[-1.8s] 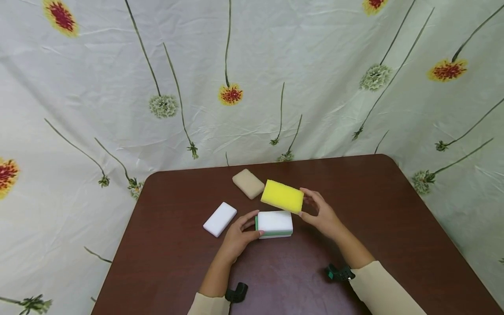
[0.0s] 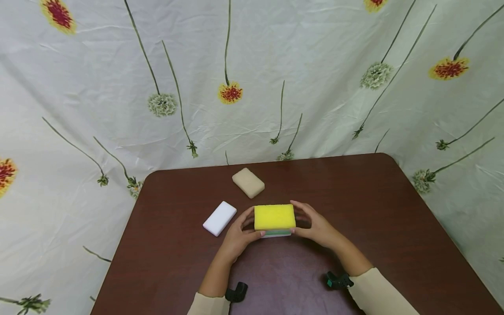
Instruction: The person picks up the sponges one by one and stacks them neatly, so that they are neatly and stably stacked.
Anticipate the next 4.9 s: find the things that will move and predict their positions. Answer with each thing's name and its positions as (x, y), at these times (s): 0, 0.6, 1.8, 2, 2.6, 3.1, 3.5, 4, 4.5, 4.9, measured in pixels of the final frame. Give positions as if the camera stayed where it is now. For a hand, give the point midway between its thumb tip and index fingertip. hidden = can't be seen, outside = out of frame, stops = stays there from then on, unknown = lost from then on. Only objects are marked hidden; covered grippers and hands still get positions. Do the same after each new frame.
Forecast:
left hand: (251, 218) (251, 217) (231, 214) (224, 214) (211, 216) (203, 221) (200, 225) stops

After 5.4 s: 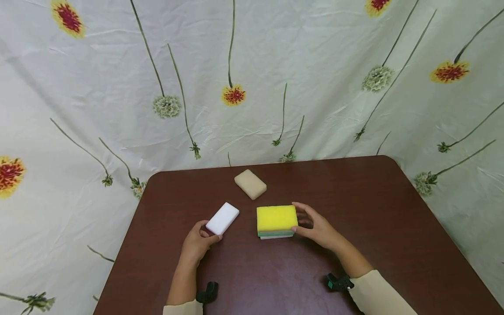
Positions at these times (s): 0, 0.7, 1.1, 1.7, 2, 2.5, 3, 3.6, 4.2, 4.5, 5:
white sponge: (222, 219) (221, 218) (220, 213) (225, 206) (230, 205) (242, 203) (258, 208) (269, 211) (273, 212) stops
left hand: (205, 229) (203, 227) (201, 222) (206, 216) (209, 213) (220, 210) (235, 212) (245, 213) (250, 212) stops

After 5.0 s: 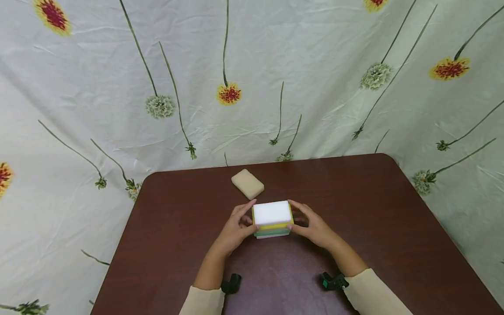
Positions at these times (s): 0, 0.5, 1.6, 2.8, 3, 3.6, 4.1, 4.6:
beige sponge: (247, 184) (247, 184) (247, 184) (247, 184) (248, 184) (248, 184) (250, 185) (256, 190)
left hand: (248, 212) (249, 212) (250, 211) (231, 185) (229, 184) (223, 180) (224, 180) (231, 187)

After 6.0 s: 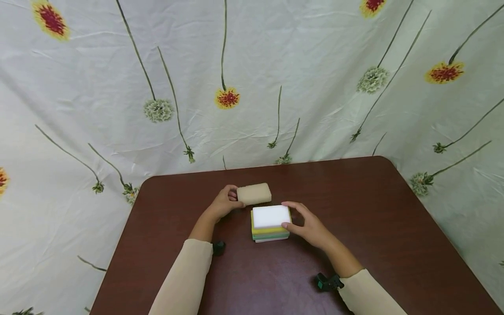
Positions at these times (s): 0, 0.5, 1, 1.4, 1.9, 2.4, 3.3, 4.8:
beige sponge: (254, 194) (251, 189) (250, 185) (251, 184) (256, 191) (262, 199) (271, 210) (271, 212)
left hand: (232, 196) (229, 191) (228, 188) (228, 188) (232, 195) (237, 200) (246, 211) (246, 211)

